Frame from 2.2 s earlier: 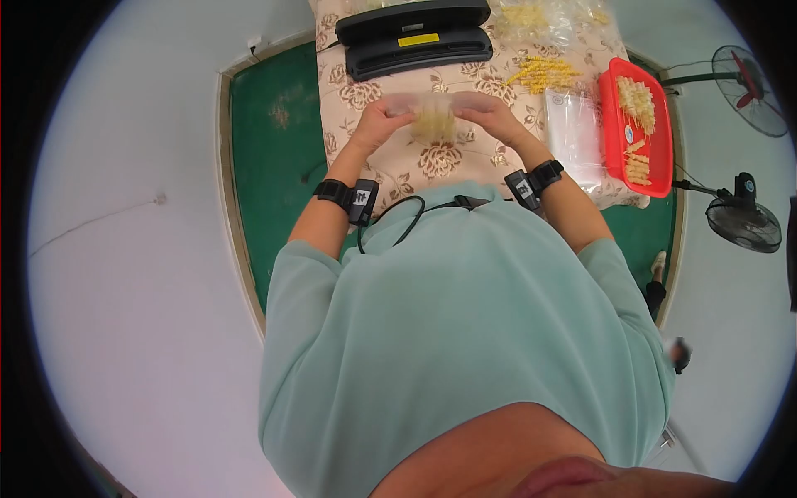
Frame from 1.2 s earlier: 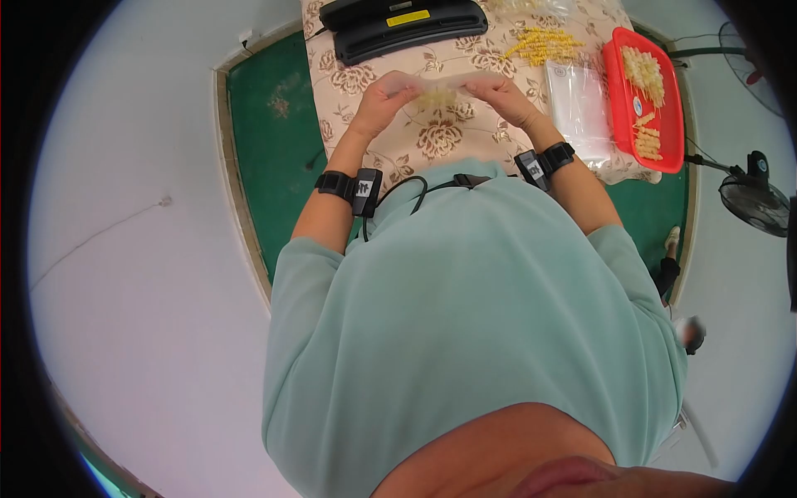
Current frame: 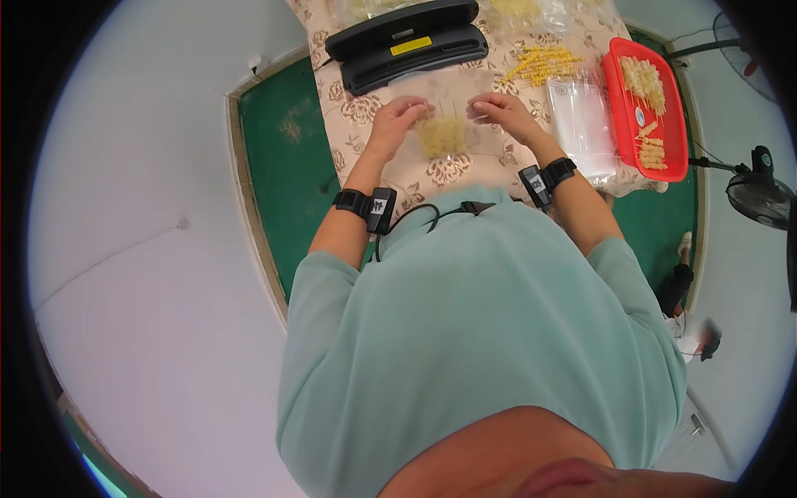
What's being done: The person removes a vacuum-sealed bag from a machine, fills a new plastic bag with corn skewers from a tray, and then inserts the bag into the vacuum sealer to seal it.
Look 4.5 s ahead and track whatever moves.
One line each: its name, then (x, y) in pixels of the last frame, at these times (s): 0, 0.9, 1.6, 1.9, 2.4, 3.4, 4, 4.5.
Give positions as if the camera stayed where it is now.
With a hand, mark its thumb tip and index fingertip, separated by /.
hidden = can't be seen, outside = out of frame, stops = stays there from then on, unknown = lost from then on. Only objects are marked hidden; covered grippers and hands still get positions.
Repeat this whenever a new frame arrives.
clear plastic bag of pale skewers: (442, 124) (435, 106) stops
black vacuum sealer lid: (401, 27) (401, 27) (401, 27) (401, 27) (402, 27) (413, 50) stops
left hand: (424, 108)/(429, 105) (398, 91)/(403, 94) (394, 92)/(396, 94) (394, 91)/(396, 94) (334, 58)/(320, 56) (379, 85)/(369, 64) (440, 85)/(429, 53) (439, 87)/(428, 53)
right hand: (477, 105)/(468, 104) (456, 80)/(460, 87) (461, 79)/(463, 86) (461, 80)/(463, 86) (474, 26)/(476, 7) (477, 69)/(472, 41) (445, 46)/(447, 24) (468, 64)/(471, 40)

